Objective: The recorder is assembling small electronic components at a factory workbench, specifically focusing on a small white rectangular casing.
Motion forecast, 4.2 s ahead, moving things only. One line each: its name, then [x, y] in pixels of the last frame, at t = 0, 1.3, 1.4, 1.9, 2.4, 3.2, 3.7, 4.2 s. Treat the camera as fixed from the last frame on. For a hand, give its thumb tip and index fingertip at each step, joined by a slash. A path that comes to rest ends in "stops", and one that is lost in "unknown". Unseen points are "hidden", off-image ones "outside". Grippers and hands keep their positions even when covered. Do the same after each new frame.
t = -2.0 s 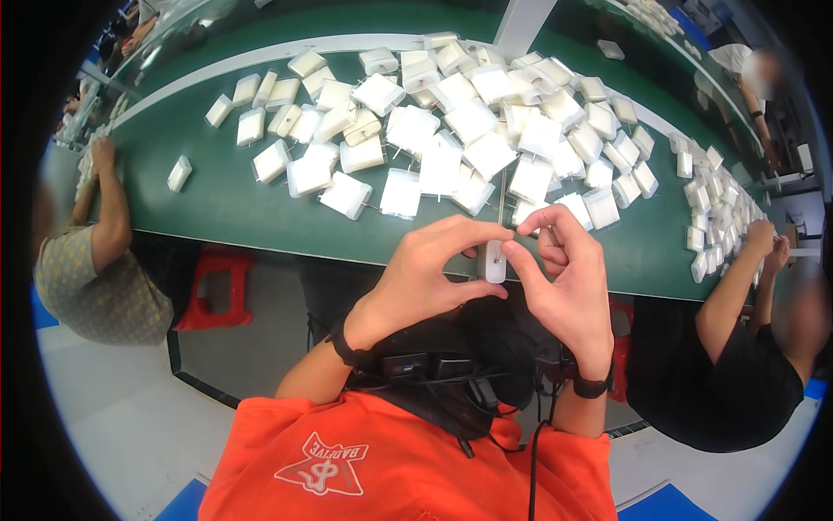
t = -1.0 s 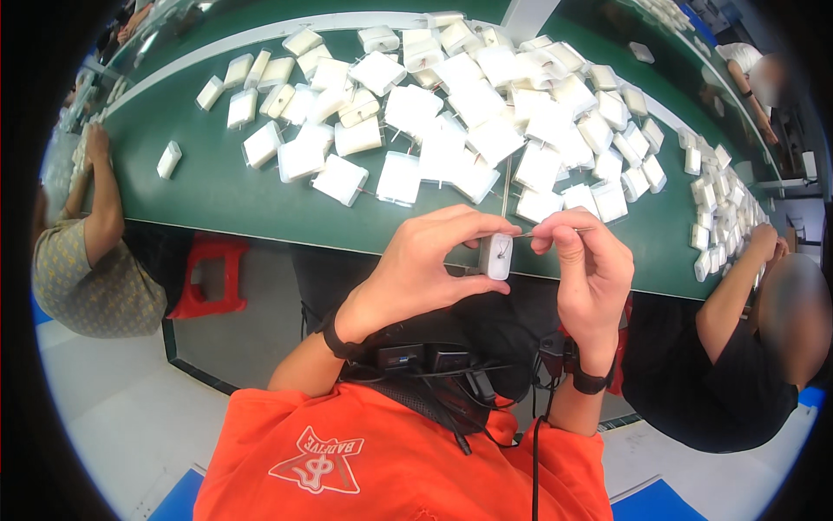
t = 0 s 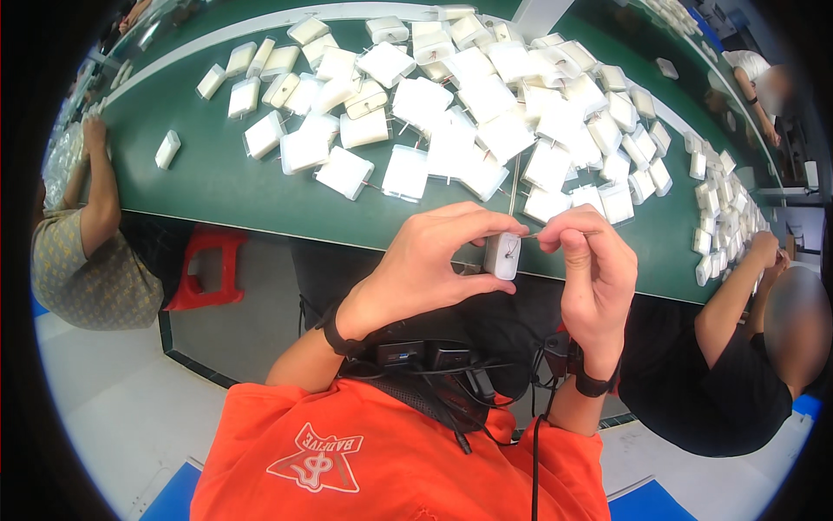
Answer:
right hand: [561, 225]/[549, 231] [573, 218]/[560, 227] [573, 221]/[560, 231] [567, 237]/[555, 244] [558, 231]/[547, 238] [560, 229]/[548, 236] [548, 230]/[546, 240] [563, 205]/[559, 219]

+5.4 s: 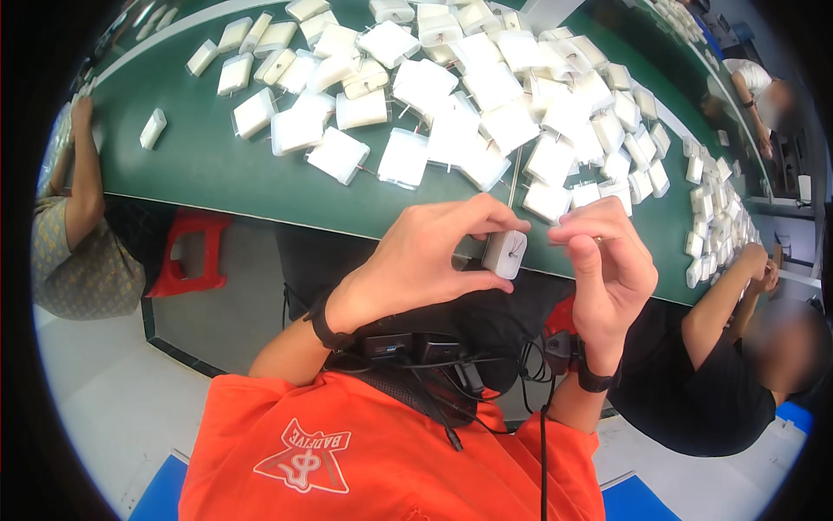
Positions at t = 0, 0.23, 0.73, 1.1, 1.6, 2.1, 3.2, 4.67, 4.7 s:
white rectangular charger casing: [506, 253] [506, 254] [504, 252] [503, 254] [507, 245] [687, 482] hidden hidden hidden
white rectangular charger casing: hidden hidden hidden hidden hidden hidden hidden [651, 50] [673, 74]
thin metal pick tool: [568, 228] [561, 232] [556, 233] [557, 232] [529, 202] [613, 249] hidden hidden hidden
left hand: [505, 286]/[511, 223] [507, 287]/[509, 223] [505, 286]/[510, 223] [504, 285]/[511, 224] [502, 274]/[504, 213] [449, 372]/[498, 290] [366, 11]/outside [299, 183]/[297, 137] [296, 184]/[285, 139]
right hand: [565, 230]/[558, 229] [559, 224]/[549, 228] [563, 221]/[548, 230] [555, 223]/[544, 229] [528, 183]/[523, 198] [629, 244]/[606, 248] [736, 131]/[709, 139] [652, 67]/[653, 58] [674, 100]/[669, 77]

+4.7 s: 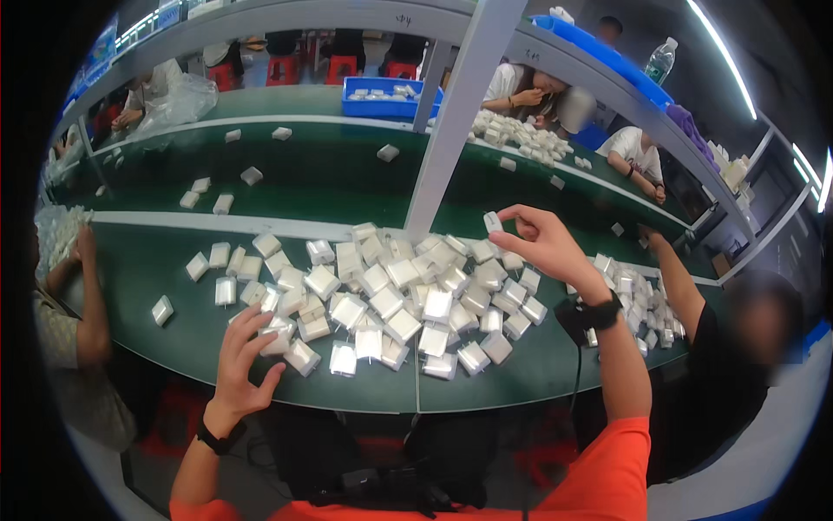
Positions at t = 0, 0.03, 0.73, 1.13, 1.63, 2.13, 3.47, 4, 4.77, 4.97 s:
white rectangular charger casing: [493, 224] [505, 238] [414, 388] [415, 387] stops
left hand: [285, 368]/[283, 340] [284, 369]/[277, 341] [415, 403]/[417, 372] stops
right hand: [493, 239]/[500, 226] [505, 259]/[508, 239] [419, 403]/[427, 370] [428, 386]/[427, 371] [432, 389]/[422, 374] [430, 389]/[420, 376] [425, 387]/[425, 380] [433, 391]/[431, 380] [432, 387]/[434, 382] [437, 379]/[439, 375]

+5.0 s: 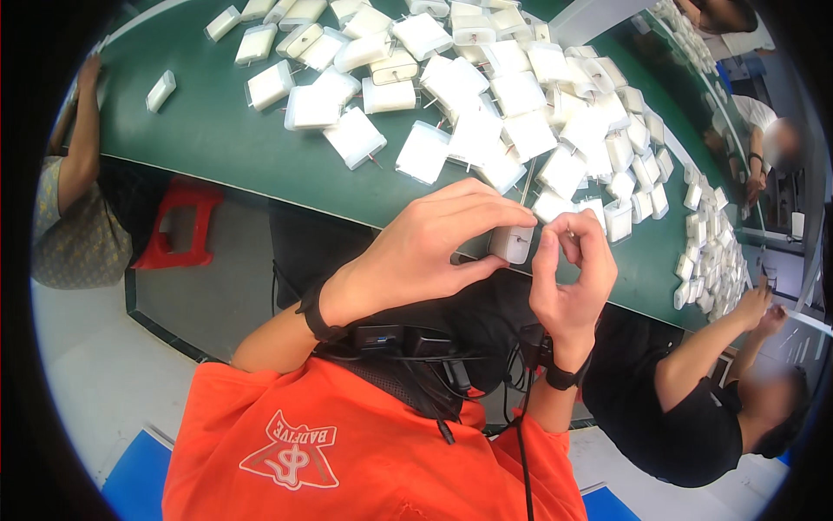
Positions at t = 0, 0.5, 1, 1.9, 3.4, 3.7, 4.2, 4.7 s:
left hand: [488, 256]/[527, 219] [489, 255]/[528, 216] [493, 259]/[519, 185] [488, 258]/[519, 200] [486, 263]/[528, 222] stops
right hand: [537, 234]/[547, 232] [525, 239]/[535, 236] [503, 261]/[514, 260] [530, 260]/[517, 245] [571, 228]/[552, 225] [579, 227]/[555, 220] [569, 224]/[559, 223] [557, 227]/[554, 222]

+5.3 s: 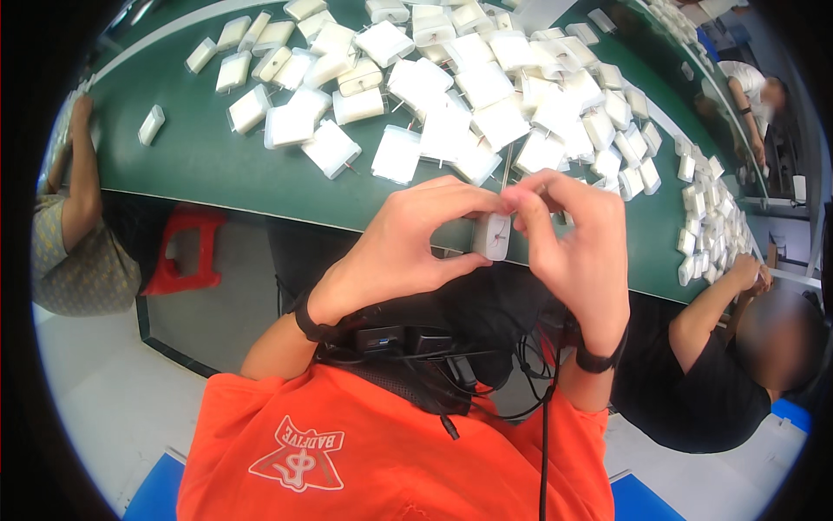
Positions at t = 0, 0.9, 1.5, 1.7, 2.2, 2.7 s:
right hand: [515, 192]/[517, 195] [505, 244]/[508, 234] [510, 218]/[511, 214] [531, 206]/[528, 202] [557, 214]/[544, 210] [560, 210]/[541, 213]

